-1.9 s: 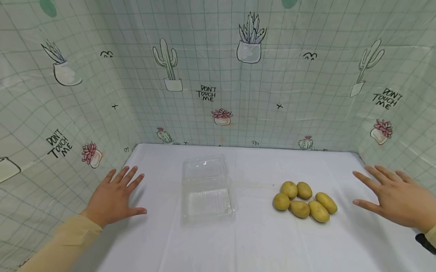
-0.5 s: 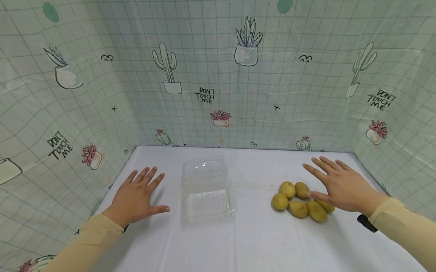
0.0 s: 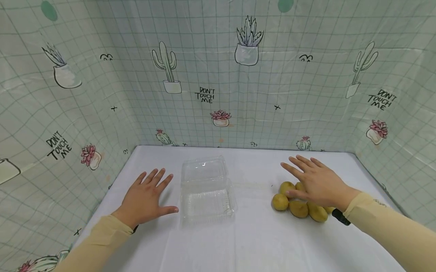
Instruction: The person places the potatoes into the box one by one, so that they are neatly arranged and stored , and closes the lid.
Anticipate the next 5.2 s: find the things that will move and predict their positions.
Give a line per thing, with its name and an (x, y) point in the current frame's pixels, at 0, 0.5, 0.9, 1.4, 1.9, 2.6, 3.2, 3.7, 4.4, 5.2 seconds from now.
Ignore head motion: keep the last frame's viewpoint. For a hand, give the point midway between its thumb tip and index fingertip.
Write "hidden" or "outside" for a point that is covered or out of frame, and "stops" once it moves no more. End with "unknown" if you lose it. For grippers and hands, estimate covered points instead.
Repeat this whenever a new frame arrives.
clear plastic clamshell box: (206, 190) (206, 190) (206, 190) (206, 190) (206, 190) (207, 189) (207, 190) (220, 191) (238, 192) (240, 193)
right hand: (284, 178) (265, 176) (253, 178) (240, 184) (232, 191) (230, 197) (231, 197) (244, 199) (263, 203) unknown

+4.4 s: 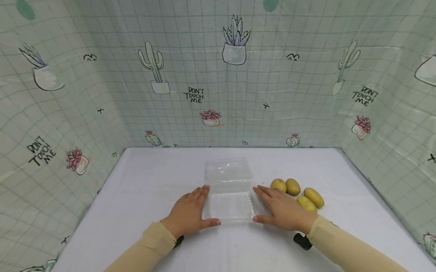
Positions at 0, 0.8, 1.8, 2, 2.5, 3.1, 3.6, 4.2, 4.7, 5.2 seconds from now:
small round yellow potato: (270, 198) (270, 198) (270, 198) (270, 198) (270, 198) (271, 199) (270, 200) (269, 200) (271, 191) (251, 189)

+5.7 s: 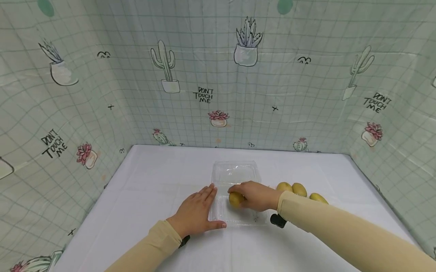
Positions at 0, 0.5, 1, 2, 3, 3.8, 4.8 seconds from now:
small round yellow potato: (236, 199) (234, 203) (235, 204) (226, 201) stops
right hand: (235, 197) (233, 201) (235, 201) (227, 198) (227, 198) (232, 193) (279, 192)

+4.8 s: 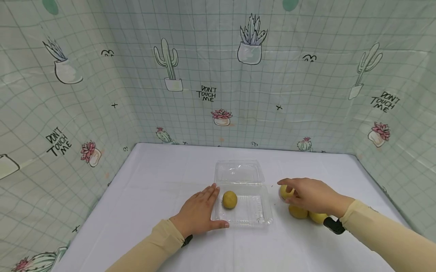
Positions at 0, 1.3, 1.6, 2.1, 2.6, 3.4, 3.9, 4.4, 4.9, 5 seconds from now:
oval brownish-yellow potato: (298, 212) (294, 211) (293, 211) (291, 213) (294, 215) (293, 216) (292, 216) (292, 216) (295, 204) (294, 200)
right hand: (283, 192) (292, 207) (289, 207) (286, 208) (287, 214) (286, 215) (286, 215) (286, 215) (291, 204) (290, 199)

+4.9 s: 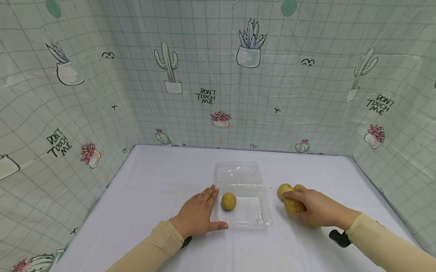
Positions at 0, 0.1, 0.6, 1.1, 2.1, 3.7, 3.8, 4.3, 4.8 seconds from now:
oval brownish-yellow potato: (294, 205) (293, 201) (268, 191) (250, 195) (244, 203) (240, 203) stops
right hand: (289, 205) (288, 200) (264, 192) (247, 193) (240, 200) stops

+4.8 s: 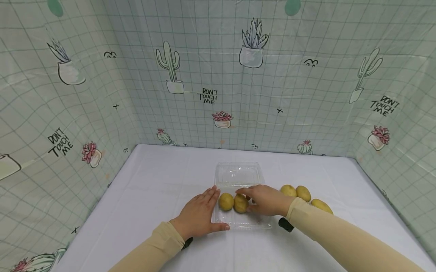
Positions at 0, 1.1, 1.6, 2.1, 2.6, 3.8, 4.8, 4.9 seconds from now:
right hand: (242, 200) (276, 190) (289, 189) (289, 190) (287, 191) (283, 194) stops

